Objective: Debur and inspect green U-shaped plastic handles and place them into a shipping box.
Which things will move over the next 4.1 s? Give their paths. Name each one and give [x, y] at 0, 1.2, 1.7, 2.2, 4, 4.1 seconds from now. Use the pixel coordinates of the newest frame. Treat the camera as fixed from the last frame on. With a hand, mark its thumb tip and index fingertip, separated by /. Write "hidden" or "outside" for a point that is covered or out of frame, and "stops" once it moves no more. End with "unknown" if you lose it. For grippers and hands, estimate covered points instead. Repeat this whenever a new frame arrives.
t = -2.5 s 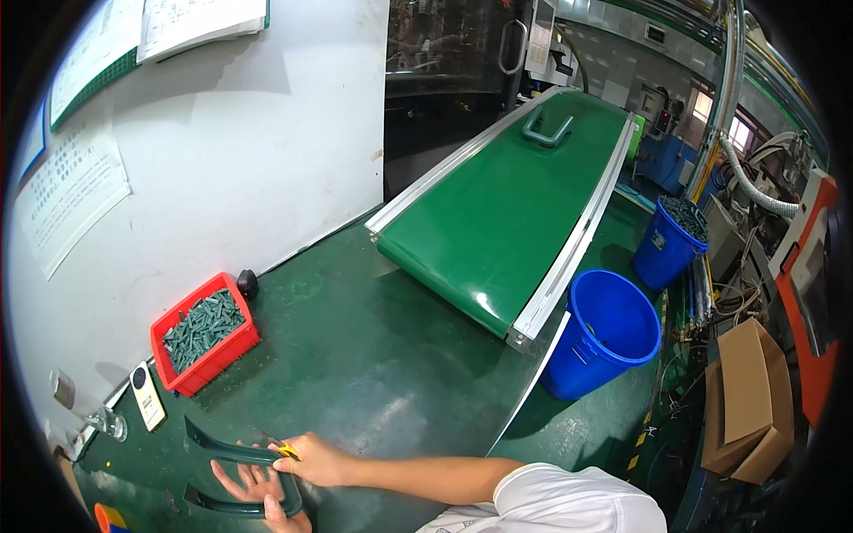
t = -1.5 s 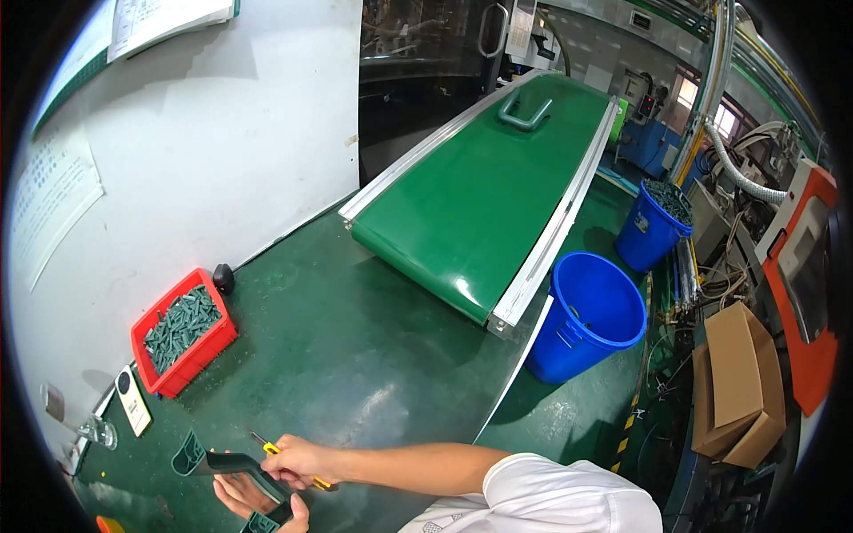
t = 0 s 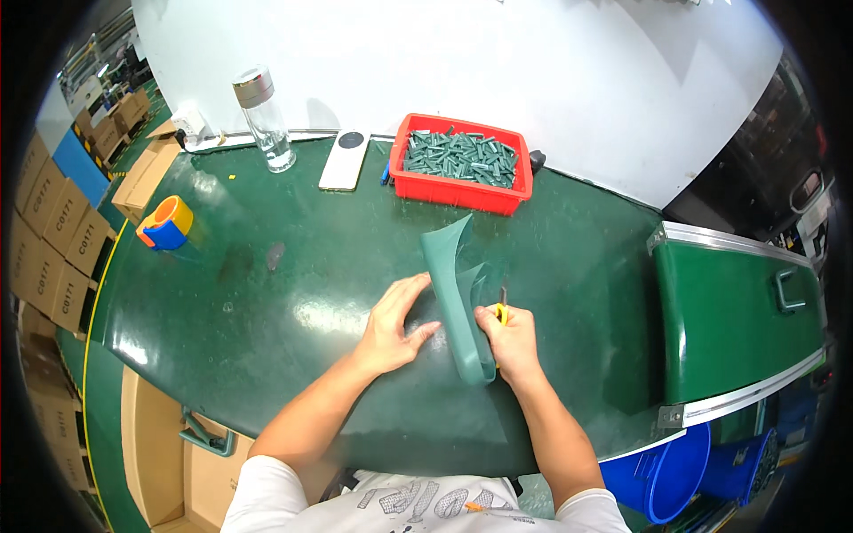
green U-shaped plastic handle: [461, 313] [406, 252] [404, 251] [404, 251] [359, 270] [359, 266]
yellow utility knife: [501, 314] [487, 339] [487, 337] [489, 337] [492, 333] [496, 330]
left hand: [438, 333]/[438, 287] [433, 328]/[433, 312] [429, 329]/[429, 317] [432, 331]/[433, 320] [439, 368]/[434, 333] [438, 369]/[434, 333]
right hand: [478, 308]/[482, 328] [476, 340]/[488, 336] [474, 338]/[489, 339] [476, 339]/[490, 339] [482, 334]/[489, 337] [486, 331]/[489, 328]

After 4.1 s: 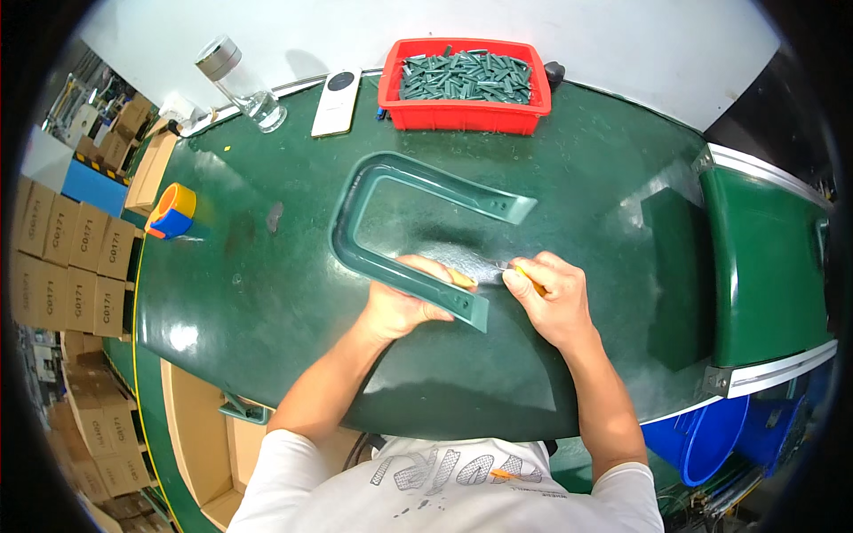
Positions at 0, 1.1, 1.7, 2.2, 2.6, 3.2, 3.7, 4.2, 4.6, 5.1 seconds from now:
green U-shaped plastic handle: [349, 216] [332, 201] [335, 202] [330, 201] [350, 206] [355, 212] [369, 207] [363, 205] [366, 202] [354, 201]
yellow utility knife: [520, 273] [499, 311] [512, 288] [536, 264] [548, 252] [550, 250] [568, 267] [563, 291] [567, 294] [518, 275]
left hand: [451, 324]/[445, 281] [434, 291]/[423, 249] [436, 291]/[424, 247] [435, 296]/[424, 254] [447, 317]/[437, 274] [443, 326]/[436, 280] [446, 340]/[448, 295] [440, 336]/[441, 291] [444, 318]/[441, 279] [438, 282]/[429, 252]
right hand: [507, 275]/[512, 270] [485, 320]/[485, 310] [501, 294]/[510, 275] [521, 266]/[529, 255] [537, 253]/[544, 242] [539, 249]/[547, 240] [569, 232]/[554, 239] [558, 248]/[546, 278] [558, 262]/[545, 288] [512, 282]/[508, 265]

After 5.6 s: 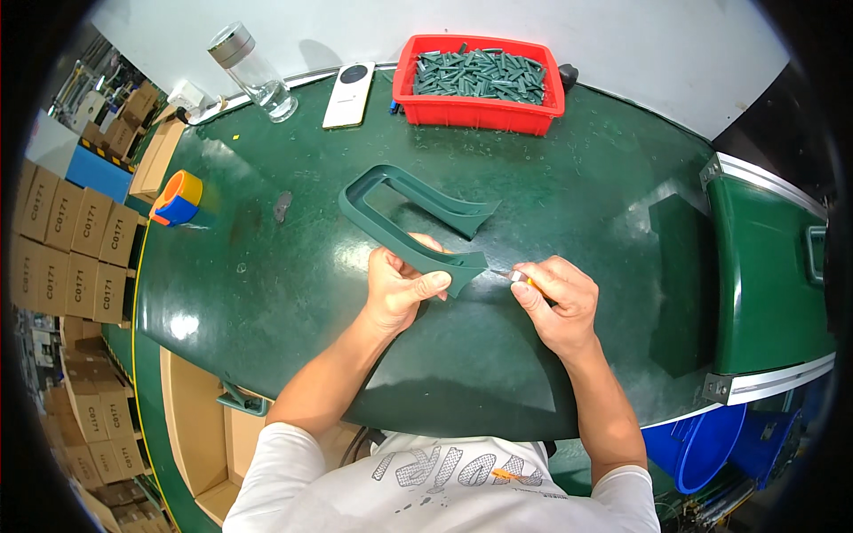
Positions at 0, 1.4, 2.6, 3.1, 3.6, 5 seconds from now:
green U-shaped plastic handle: [363, 195] [361, 194] [195, 303] [225, 435] [233, 415] [226, 425]
yellow utility knife: [525, 280] [565, 248] [555, 253] [555, 249] [546, 251] [558, 255]
left hand: [446, 279]/[438, 248] [444, 307]/[443, 262] [276, 307]/[260, 298] [256, 433]/[260, 436] [253, 404]/[257, 416] [243, 346]/[250, 348]
right hand: [514, 285]/[519, 270] [558, 252]/[562, 239] [548, 256]/[549, 244] [550, 252]/[554, 237] [543, 251]/[547, 238] [566, 258]/[571, 246]

